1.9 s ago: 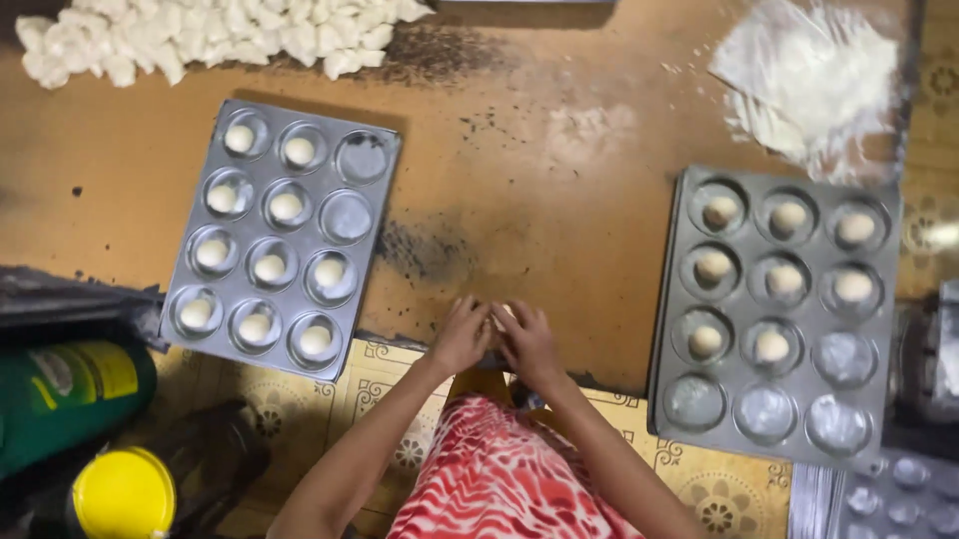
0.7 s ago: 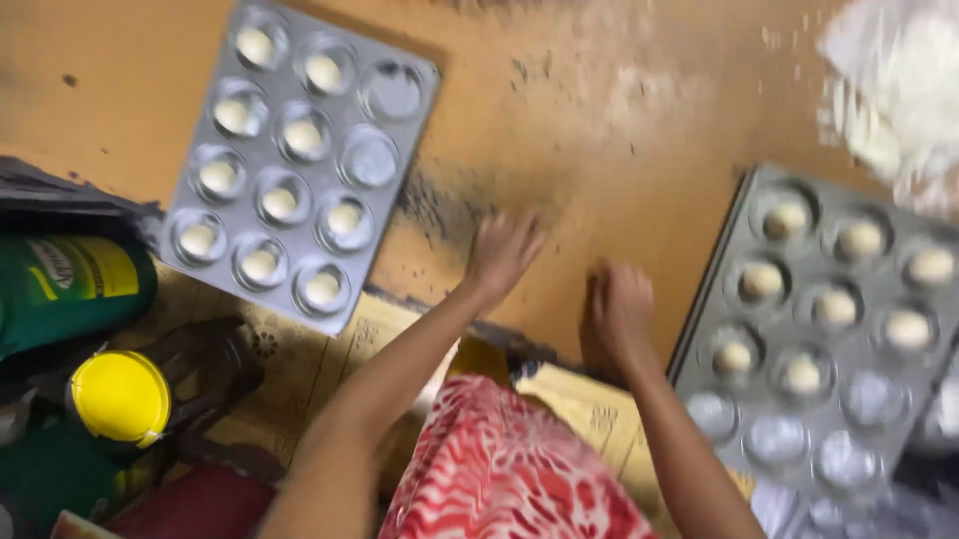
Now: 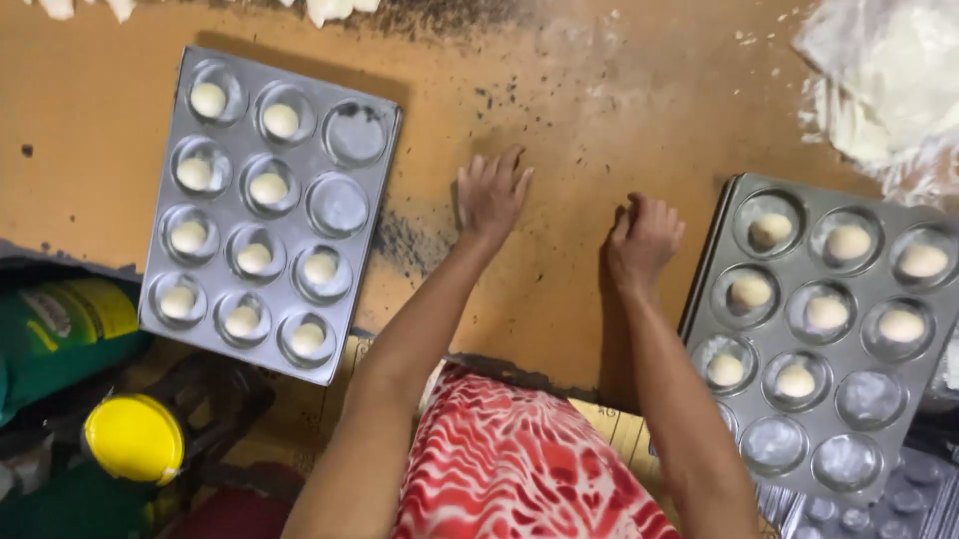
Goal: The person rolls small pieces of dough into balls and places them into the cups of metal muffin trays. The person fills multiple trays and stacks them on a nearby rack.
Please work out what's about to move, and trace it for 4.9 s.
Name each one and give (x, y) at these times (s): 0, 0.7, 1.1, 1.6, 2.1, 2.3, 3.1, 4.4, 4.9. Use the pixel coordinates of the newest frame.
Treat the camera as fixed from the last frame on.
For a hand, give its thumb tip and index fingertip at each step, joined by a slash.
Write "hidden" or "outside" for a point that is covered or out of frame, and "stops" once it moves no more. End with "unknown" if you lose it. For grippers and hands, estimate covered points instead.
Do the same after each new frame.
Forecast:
small dough ball: hidden hidden hidden hidden (544, 186) (685, 393) (716, 440) stops
small dough ball: hidden hidden hidden hidden (679, 257) (848, 401) (884, 410) stops
left hand: (526, 180)/(514, 169) (542, 157)/(541, 139) (559, 134)/(558, 117) (580, 97)/(583, 83) (612, 217)/(614, 196) (768, 417)/(765, 405) (539, 251)/(538, 235) (544, 272)/(545, 243) (546, 293)/(535, 264)
right hand: (620, 229)/(626, 217) (646, 170)/(643, 168) (645, 132)/(643, 130) (652, 101)/(653, 88) (754, 280)/(751, 266) (912, 425)/(937, 410) (598, 225)/(604, 205) (565, 244)/(563, 223) (623, 333)/(635, 309)

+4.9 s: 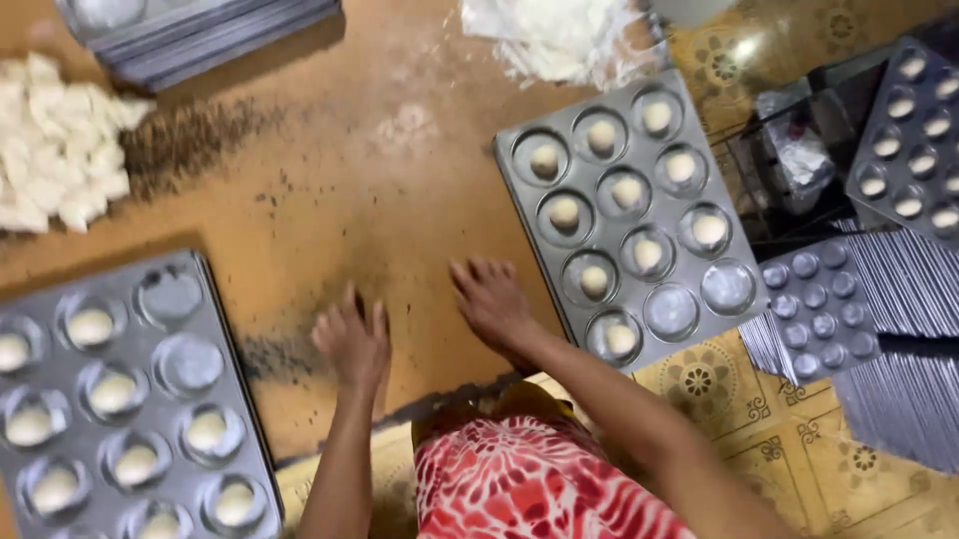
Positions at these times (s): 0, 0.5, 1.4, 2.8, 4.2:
left hand: (375, 311)/(353, 294) (348, 292)/(330, 280) (308, 248)/(289, 235) (283, 180)/(289, 163) (254, 264)/(257, 243)
right hand: (460, 301)/(454, 276) (432, 270)/(432, 263) (400, 222)/(401, 215) (350, 158)/(350, 160) (420, 248)/(417, 245)

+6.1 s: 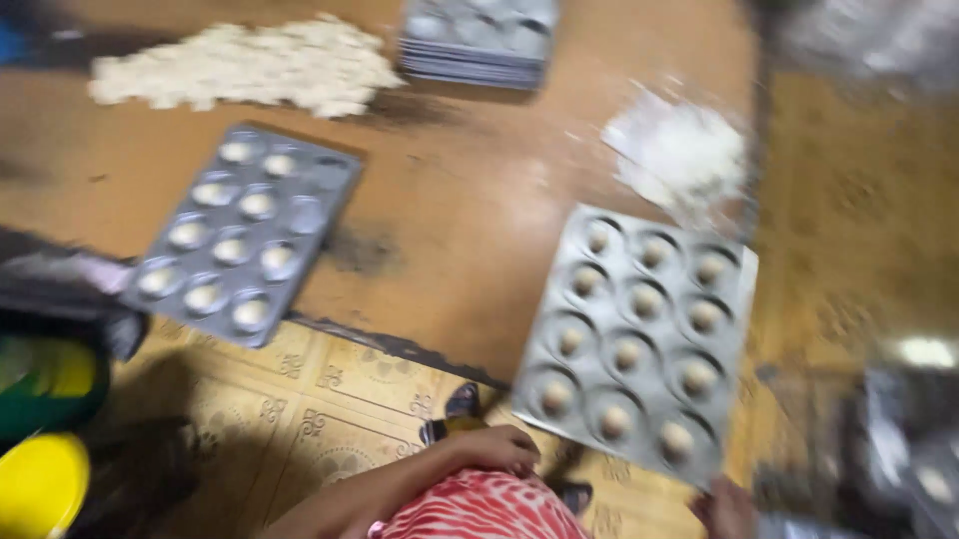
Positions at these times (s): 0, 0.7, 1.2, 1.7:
light gray metal muffin tray: (638, 332) (543, 300) hidden hidden
small dough ball: (556, 395) (568, 373) hidden hidden
small dough ball: (676, 440) (645, 437) hidden hidden
left hand: (536, 464)/(535, 467) (585, 444)/(585, 401) unknown
right hand: (715, 475)/(700, 488) outside outside outside

